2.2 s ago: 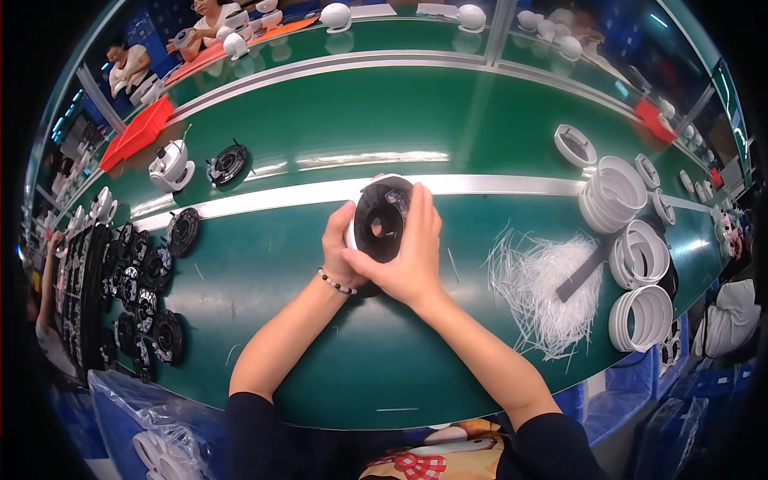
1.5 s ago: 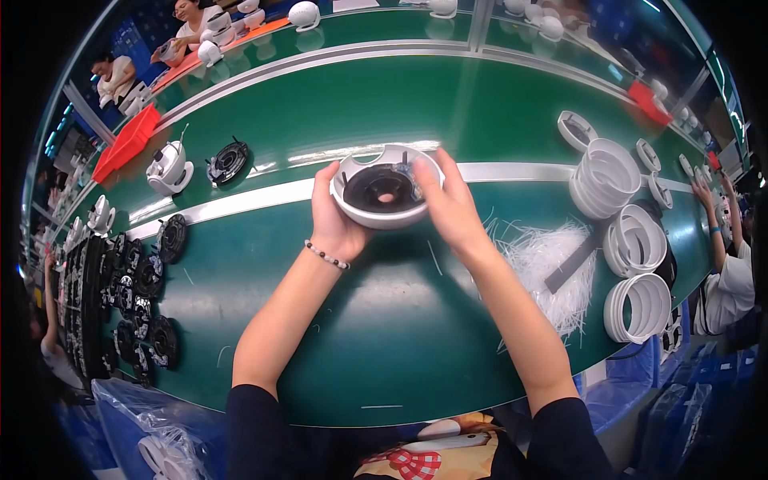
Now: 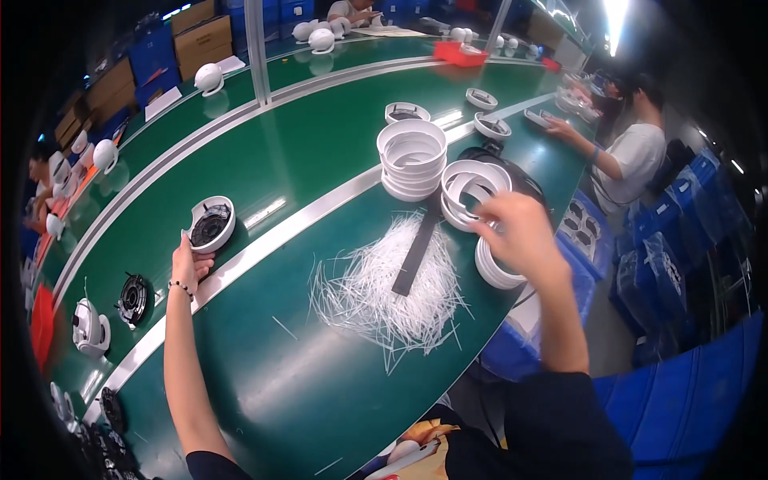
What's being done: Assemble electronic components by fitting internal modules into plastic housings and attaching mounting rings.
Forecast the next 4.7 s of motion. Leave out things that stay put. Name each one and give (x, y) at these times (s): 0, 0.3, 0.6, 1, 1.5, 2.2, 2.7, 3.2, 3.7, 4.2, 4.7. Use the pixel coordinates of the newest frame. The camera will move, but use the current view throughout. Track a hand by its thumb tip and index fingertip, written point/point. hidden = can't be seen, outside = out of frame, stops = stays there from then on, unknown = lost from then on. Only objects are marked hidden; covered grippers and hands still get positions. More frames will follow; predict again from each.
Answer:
white ring housing with black module: (211, 224) (225, 213) stops
black round module: (134, 299) (134, 299) (134, 299) (134, 299) (134, 299) (165, 294) (165, 350) (176, 350) (167, 385) (155, 386) (155, 388)
white plastic ring: (502, 258) (528, 242) (537, 238) (252, 350) (246, 372) (239, 385) (180, 332) (176, 347) (169, 379) (156, 380) (154, 386)
left hand: (184, 228)/(202, 243) (171, 307)/(184, 265) unknown
right hand: (476, 228)/(484, 219) (544, 224)/(548, 211) (558, 204)/(560, 203) (274, 336)/(267, 327) (290, 416)/(286, 414) (280, 405)/(216, 352) (196, 365)/(194, 267) (188, 381)/(194, 285) (209, 418)/(146, 332) (173, 414)/(156, 324) (176, 417)/(148, 331)

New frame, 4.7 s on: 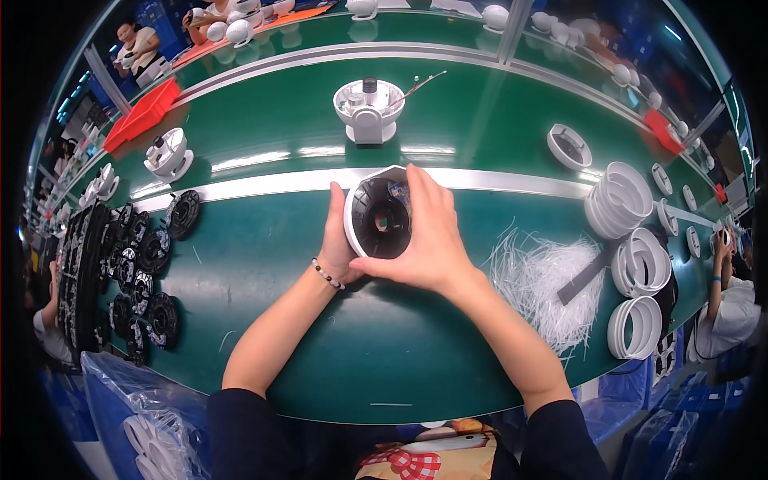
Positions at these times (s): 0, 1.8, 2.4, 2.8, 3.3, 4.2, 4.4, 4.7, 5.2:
black round module: (383, 218) (481, 133) stops
white plastic ring: (382, 216) (481, 133) stops
black round module: (182, 214) (168, 223) (209, 233) (226, 244) (272, 213) (310, 232) (322, 238) (314, 242) (298, 241)
white plastic ring: (636, 326) (640, 269) (380, 307) (350, 307) (378, 224) (344, 223) (352, 232) (347, 234) (362, 221)
left hand: (331, 180)/(398, 181) (158, 221)/(151, 204) (210, 226)/(195, 240) (238, 228)/(229, 210) (294, 223)/(286, 202) (338, 269)/(335, 223) (344, 277)/(343, 228) (318, 281)/(346, 227) (289, 227)/(338, 215)
right hand: (366, 261)/(420, 167) (665, 278)/(677, 269) (387, 312)/(381, 274) (335, 366)/(314, 278) (376, 209)/(375, 202) (341, 283)/(359, 164) (354, 294)/(337, 174) (351, 289)/(336, 178) (330, 273)/(368, 172)

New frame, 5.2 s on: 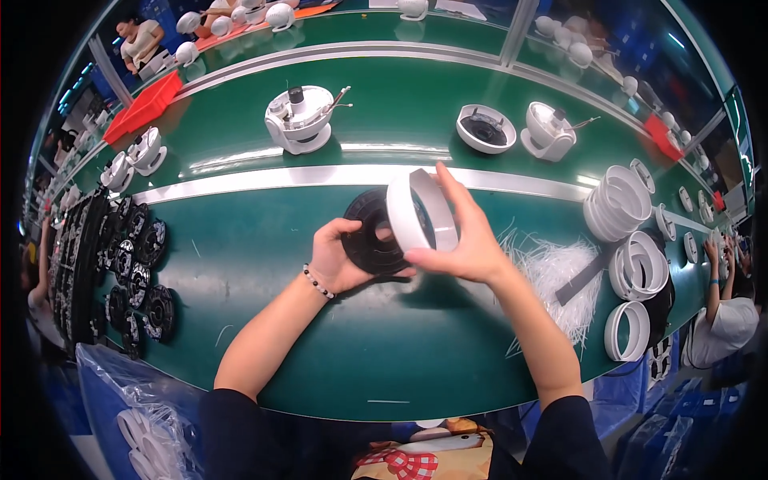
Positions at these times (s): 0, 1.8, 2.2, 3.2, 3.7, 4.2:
black round module: (378, 232) (299, 172) (279, 132) (266, 140) stops
white plastic ring: (422, 216) (299, 172) (279, 132) (266, 140) stops
black round module: (150, 241) (150, 241) (150, 241) (150, 241) (157, 237) (243, 213)
white plastic ring: (628, 331) (628, 331) (628, 331) (613, 269) (411, 299) (343, 303)
left hand: (357, 216)/(404, 207) (273, 169)/(297, 156) (250, 129)/(258, 129) (125, 223)/(125, 216) (168, 235)/(152, 214) (256, 210)/(236, 166)
right hand: (407, 267)/(442, 167) (511, 306)/(563, 203) (665, 316)/(688, 290) (641, 271)/(645, 267) (448, 292)/(433, 261) (354, 335)/(325, 268)

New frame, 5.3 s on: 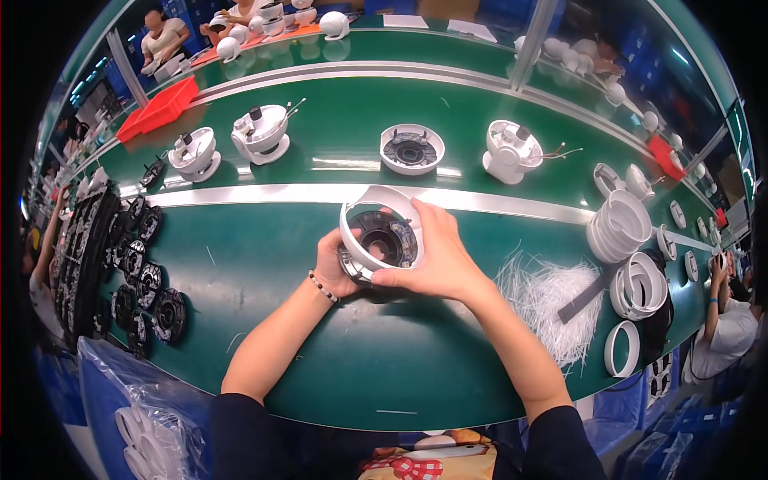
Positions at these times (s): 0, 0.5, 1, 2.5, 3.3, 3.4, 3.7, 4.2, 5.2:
black round module: (377, 246) (373, 246) (377, 232) (364, 232) (374, 245) (373, 245) (380, 234) (354, 234) (225, 164)
white plastic ring: (382, 228) (379, 228) (377, 227) (360, 229) (366, 254) (365, 254) (374, 237) (347, 236) (224, 164)
left hand: (358, 227)/(386, 218) (365, 233)/(393, 214) (324, 199)/(385, 202) (340, 216)/(376, 207) (354, 218)/(342, 238) (355, 218)/(342, 237) (361, 245)/(347, 201) (327, 234)/(331, 207) (222, 159)/(237, 159)
right hand: (378, 281)/(422, 195) (382, 280)/(400, 188) (362, 271)/(419, 192) (351, 280)/(395, 197) (423, 200)/(394, 214) (423, 199)/(393, 213) (434, 195)/(402, 200) (414, 196)/(384, 197) (643, 352)/(636, 344)

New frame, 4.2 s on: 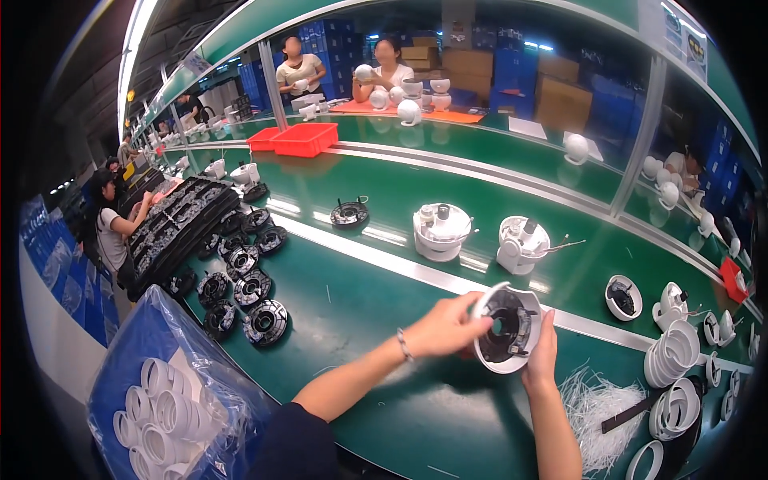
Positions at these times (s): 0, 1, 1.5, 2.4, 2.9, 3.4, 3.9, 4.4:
black round module: (506, 328) (424, 232) (437, 234) stops
white plastic ring: (506, 328) (424, 232) (437, 234) stops
black round module: (349, 215) hidden hidden (370, 226) (434, 275) (464, 320) (456, 334) (460, 339)
white plastic ring: (646, 461) (646, 461) (633, 458) (436, 391) (436, 394) (489, 327) (486, 330) (458, 338)
left hand: (490, 321)/(491, 300) (367, 213)/(379, 219) (321, 212)/(319, 205) (357, 229)/(358, 225) (422, 291)/(425, 265) (465, 354)/(473, 313) (439, 303)/(483, 313) (432, 311)/(470, 315)
right hand: (553, 309)/(527, 304) (680, 453)/(675, 449) (649, 457)/(655, 453) (423, 452)/(431, 446) (434, 429)/(445, 349) (484, 334)/(522, 314) (458, 361)/(527, 304) (439, 367)/(509, 311)

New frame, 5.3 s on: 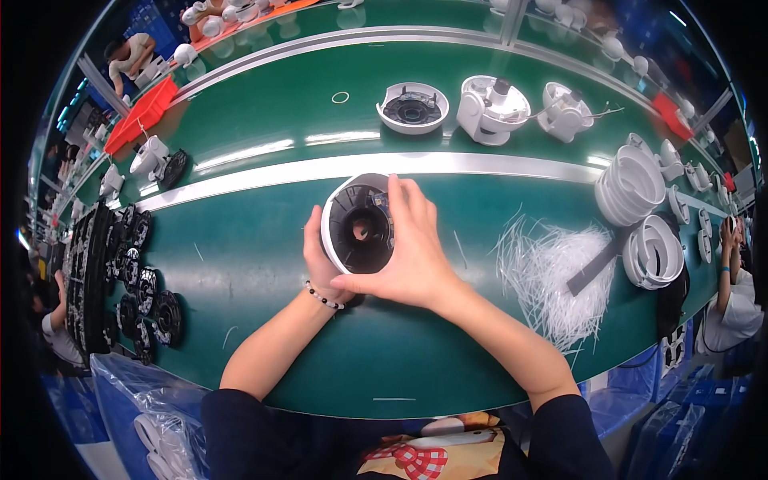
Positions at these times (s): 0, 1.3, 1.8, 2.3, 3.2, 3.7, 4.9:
black round module: (362, 228) (402, 208) (495, 179) (401, 112) (396, 117) stops
white plastic ring: (360, 226) (395, 207) (495, 176) (401, 112) (396, 117) stops
black round module: (173, 169) (173, 169) (173, 169) (173, 169) (255, 144) (292, 173) (350, 227)
white plastic ring: (655, 250) (655, 250) (655, 250) (661, 251) (399, 289) (400, 279) (369, 218)
left hand: (313, 205)/(368, 193) (349, 225)/(383, 183) (342, 151)/(373, 149) (316, 102)/(325, 105) (236, 148)/(231, 157) (283, 175)/(294, 168) (323, 211)/(358, 202)
right hand: (345, 281)/(403, 179) (342, 265)/(429, 170) (412, 230)/(478, 155) (630, 245)/(640, 245) (433, 305)/(432, 270) (435, 323)/(433, 305) (366, 266)/(410, 154)

